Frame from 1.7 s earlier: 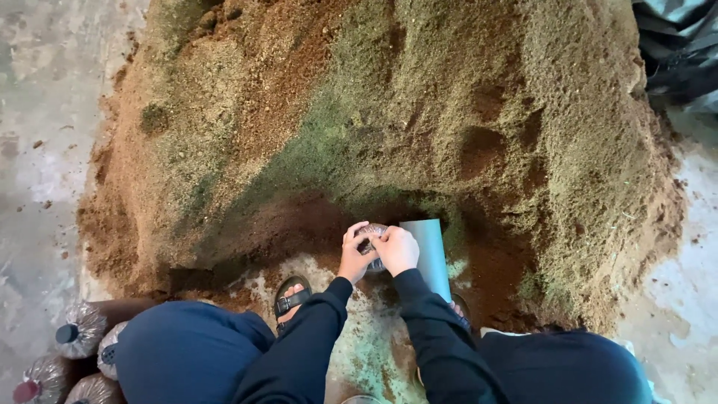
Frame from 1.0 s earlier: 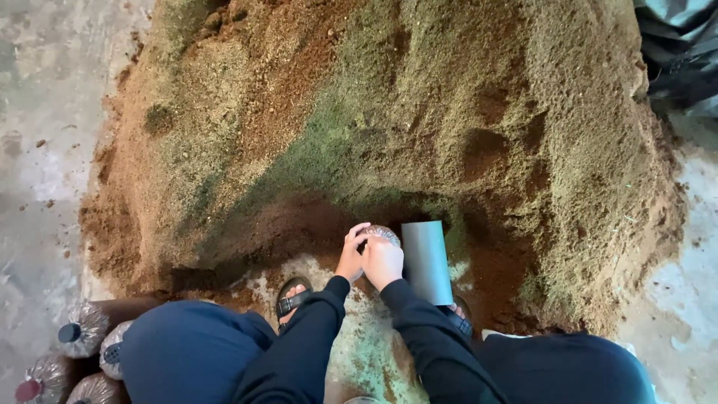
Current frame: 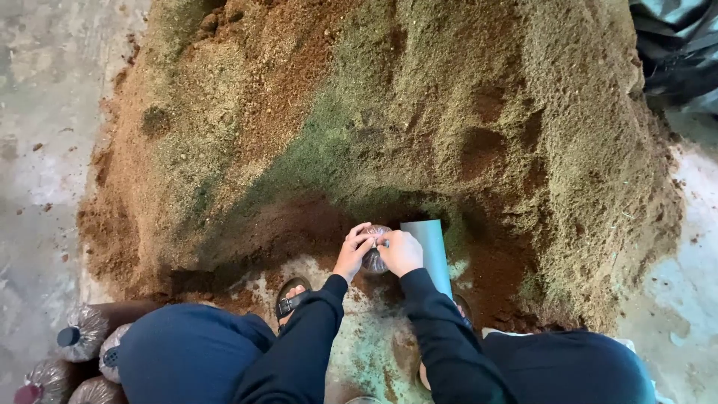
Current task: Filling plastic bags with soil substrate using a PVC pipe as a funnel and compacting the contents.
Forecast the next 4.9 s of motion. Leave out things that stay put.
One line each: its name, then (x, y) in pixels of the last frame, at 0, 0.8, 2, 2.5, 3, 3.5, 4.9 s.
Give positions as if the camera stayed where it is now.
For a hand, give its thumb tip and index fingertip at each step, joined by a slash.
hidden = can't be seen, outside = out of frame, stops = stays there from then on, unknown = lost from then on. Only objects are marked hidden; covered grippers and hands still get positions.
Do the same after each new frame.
left hand: (372, 240)/(379, 236) (378, 245)/(381, 236) (379, 255)/(378, 237) (382, 250)/(378, 236) (381, 252)/(379, 237) (383, 252)/(380, 237) (379, 257)/(379, 239)

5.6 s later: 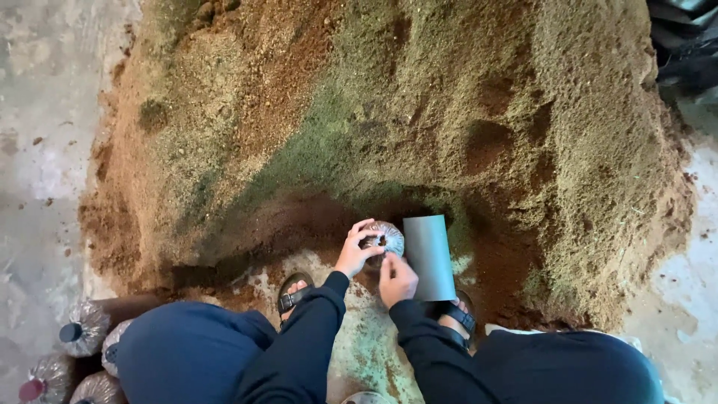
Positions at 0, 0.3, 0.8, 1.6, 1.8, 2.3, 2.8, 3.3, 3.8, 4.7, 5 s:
left hand: (386, 252)/(382, 235) (388, 254)/(382, 236) (388, 256)/(384, 237) (381, 257)/(381, 234) (380, 235)/(373, 224) (379, 237)/(375, 234) (374, 229)/(369, 232) (377, 232)/(376, 239) (385, 234)/(383, 232) (381, 234)/(377, 238) (378, 233)/(376, 235)
right hand: (384, 257)/(387, 253) (385, 239)/(396, 245) (393, 241)/(391, 248) (370, 249)/(388, 233) (373, 250)/(386, 234) stops

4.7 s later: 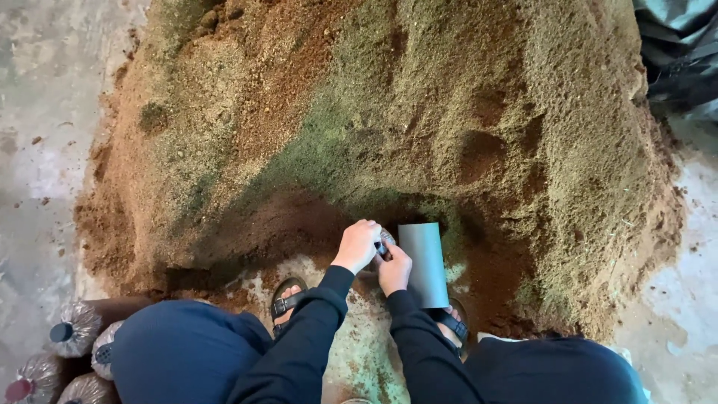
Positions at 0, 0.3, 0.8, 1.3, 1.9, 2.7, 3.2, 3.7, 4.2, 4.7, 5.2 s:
black plastic cap: hidden hidden hidden hidden (386, 259) (395, 230) (380, 244) (376, 250) (377, 244) (373, 249) hidden
left hand: (376, 240)/(372, 243) (373, 238)/(371, 241) (376, 237)/(376, 234) (381, 238)/(384, 235) (386, 247)/(378, 236) (385, 252)/(377, 235) (381, 250)/(379, 235) (379, 251)/(378, 237) (378, 255)/(375, 238) (382, 259)/(376, 240) (384, 259)/(376, 247)
right hand: (373, 254)/(384, 241) (371, 255)/(383, 241) (371, 254)/(380, 237) (382, 250)/(384, 242) (377, 256)/(381, 240) (389, 226)/(397, 221) (370, 244)/(379, 237) (365, 247)/(373, 241) (369, 250)/(376, 245) (378, 256)/(376, 244) (378, 248)/(375, 246)

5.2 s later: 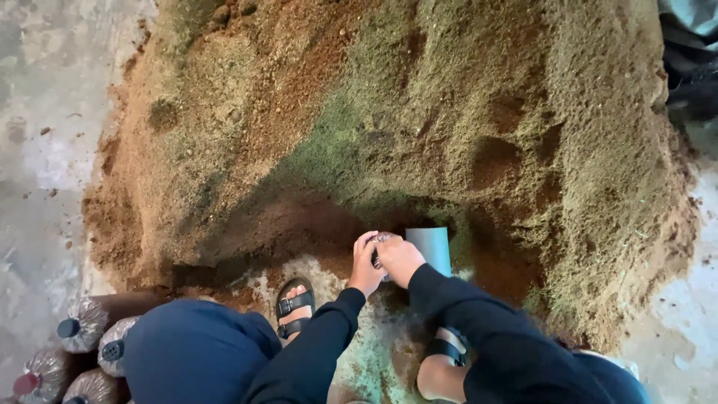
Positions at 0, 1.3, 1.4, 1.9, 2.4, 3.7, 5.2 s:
soil-filled plastic bag: (383, 252) (384, 254) (382, 252) (413, 228) (405, 222) (416, 223) (403, 260)
black plastic cap: hidden (385, 249) (383, 246) (431, 193) (416, 176) (437, 155) (413, 214)
left hand: (389, 263)/(382, 251) (357, 235)/(370, 229) (357, 232)/(370, 226) (371, 196)/(393, 183) (370, 202)/(388, 200) (418, 254)/(394, 198) (397, 253)/(390, 208)
right hand: (384, 252)/(381, 250) (376, 284)/(401, 236) (374, 278)/(399, 236) (405, 225)/(429, 202) (444, 200)/(430, 194) (430, 228)/(433, 215) (426, 251)/(433, 223)

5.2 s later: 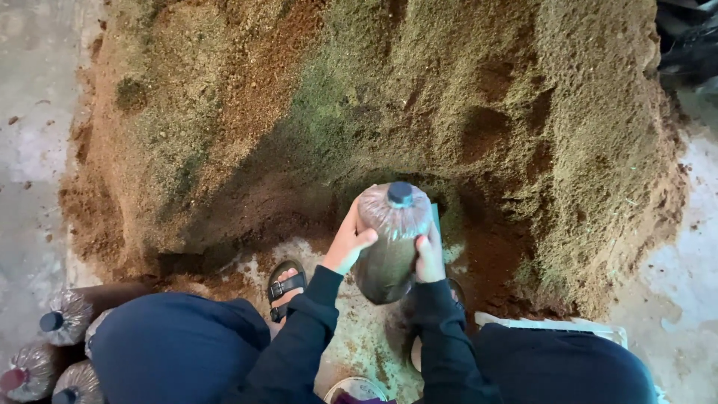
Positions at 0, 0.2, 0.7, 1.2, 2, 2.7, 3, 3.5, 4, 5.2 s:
soil-filled plastic bag: (390, 240) (388, 240) (383, 245) (388, 244) (398, 236) (381, 244) (376, 250) (398, 240) (352, 216) outside
black plastic cap: (399, 193) (396, 202) (386, 231) (395, 225) (415, 222) (384, 236) (375, 255) (407, 238) (357, 198) outside
left hand: (384, 234)/(376, 188) (347, 217)/(372, 196) (348, 205)/(374, 207) (342, 209)/(363, 194) (371, 277)/(390, 191) (333, 260)/(379, 198) (300, 269)/(341, 185) (386, 304)/(392, 194) (342, 263)/(344, 178) outside
right hand: (414, 231)/(421, 202) (417, 213)/(414, 196) (427, 223)/(405, 209) (429, 217)/(417, 207) (439, 219)/(422, 200) (430, 270)/(398, 207) (416, 292)/(397, 217) (464, 240)/(429, 213) (339, 255)/(379, 172) outside/(182, 393)

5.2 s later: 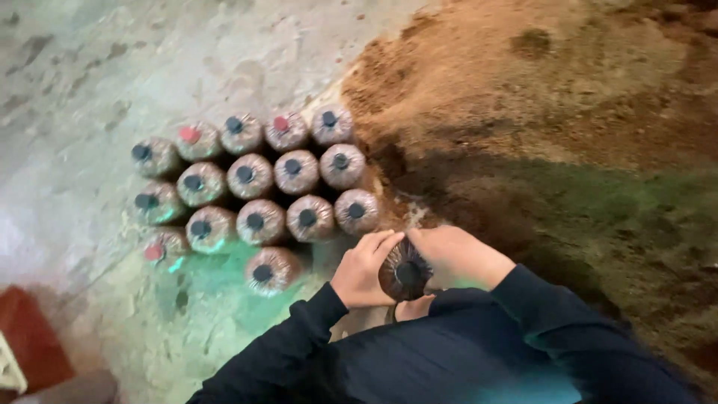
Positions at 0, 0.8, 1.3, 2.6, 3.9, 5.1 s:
soil-filled plastic bag: (404, 269) (352, 256) (355, 254) (352, 252) (316, 263) (268, 267)
black plastic cap: (406, 274) (353, 258) (355, 255) hidden hidden (267, 267)
soil-filled plastic bag: (273, 270) (273, 270) (273, 270) (270, 255) (160, 288) (119, 292)
left hand: (396, 298)/(404, 235) (359, 279)/(336, 238) (362, 276)/(342, 245) (332, 265)/(286, 242) (237, 287)/(194, 268) (222, 285)/(180, 280)
right hand: (428, 289)/(410, 237) (367, 251)/(346, 232) (362, 232)/(375, 245) (351, 268)/(359, 232) (319, 284)/(315, 245) (271, 291)/(284, 251)

